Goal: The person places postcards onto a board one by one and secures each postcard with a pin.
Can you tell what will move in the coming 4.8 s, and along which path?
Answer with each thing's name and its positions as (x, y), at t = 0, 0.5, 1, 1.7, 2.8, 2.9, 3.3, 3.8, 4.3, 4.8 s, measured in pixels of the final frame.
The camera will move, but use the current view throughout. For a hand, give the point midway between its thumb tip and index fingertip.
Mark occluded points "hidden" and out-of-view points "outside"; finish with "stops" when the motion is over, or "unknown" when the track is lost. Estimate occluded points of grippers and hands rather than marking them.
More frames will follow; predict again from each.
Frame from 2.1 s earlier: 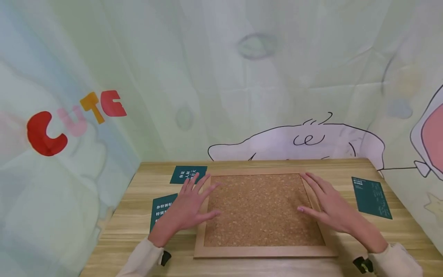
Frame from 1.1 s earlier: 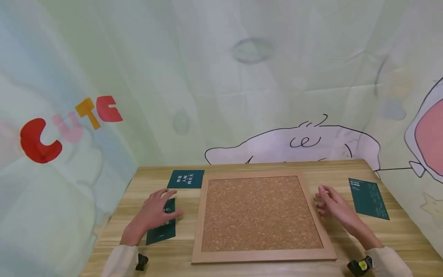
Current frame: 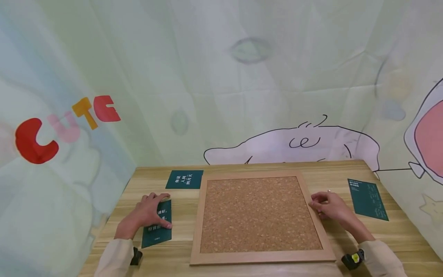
dark green postcard with three lines of small white text: (158, 223) (157, 226) (160, 218) (187, 200) (214, 197) (214, 197) (216, 200) stops
left hand: (164, 209) (163, 211) (164, 201) (185, 184) (215, 183) (215, 183) (217, 186) (218, 191) (217, 199) (218, 200)

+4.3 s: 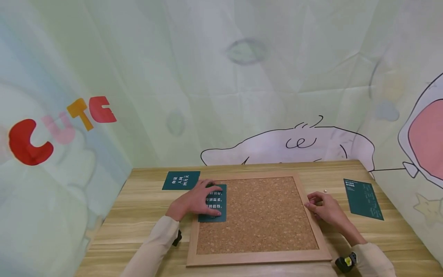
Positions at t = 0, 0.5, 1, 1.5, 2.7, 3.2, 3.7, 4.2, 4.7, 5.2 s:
small silver pin: hidden hidden hidden hidden hidden (337, 219) (335, 218) (334, 217) (328, 214) (332, 217)
right hand: (297, 200) (297, 200) (297, 200) (296, 200) (296, 200) (309, 197) (320, 211) (323, 215) (319, 213) (322, 215)

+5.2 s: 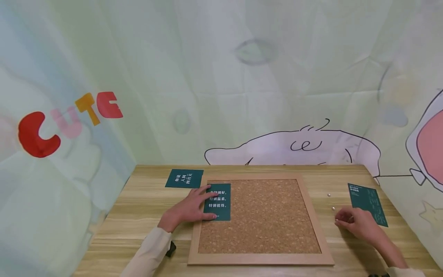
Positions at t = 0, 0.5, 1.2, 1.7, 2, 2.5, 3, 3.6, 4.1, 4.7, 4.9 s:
small silver pin: (336, 221) (328, 211) (280, 186) (250, 181) (236, 182) (228, 188) stops
right hand: (325, 218) (319, 211) (274, 186) (242, 181) (229, 183) (221, 186) stops

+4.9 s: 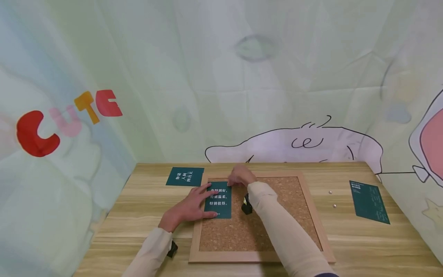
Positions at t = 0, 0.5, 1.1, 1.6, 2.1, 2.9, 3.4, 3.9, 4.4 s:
right hand: (221, 183) (222, 183) (221, 183) (221, 183) (238, 172) (296, 179) (297, 194) stops

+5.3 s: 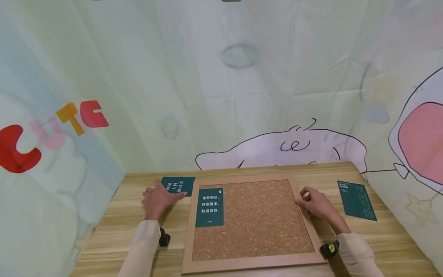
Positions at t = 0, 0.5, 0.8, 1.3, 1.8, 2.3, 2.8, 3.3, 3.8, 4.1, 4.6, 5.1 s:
dark green postcard with large white characters: (177, 186) (174, 192) (173, 189) (168, 187) (179, 182) (206, 186) (231, 197) (246, 205) stops
left hand: (165, 187) (159, 193) (155, 190) (152, 183) (163, 179) (192, 180) (219, 189) (234, 196) (235, 198) (239, 198) (240, 201) (240, 202)

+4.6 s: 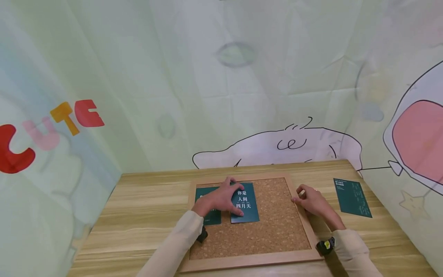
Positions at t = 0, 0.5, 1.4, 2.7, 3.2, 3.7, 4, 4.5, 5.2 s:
right hand: (285, 196) (285, 196) (285, 196) (285, 196) (285, 197) (297, 188) (309, 187) (308, 199) (311, 203)

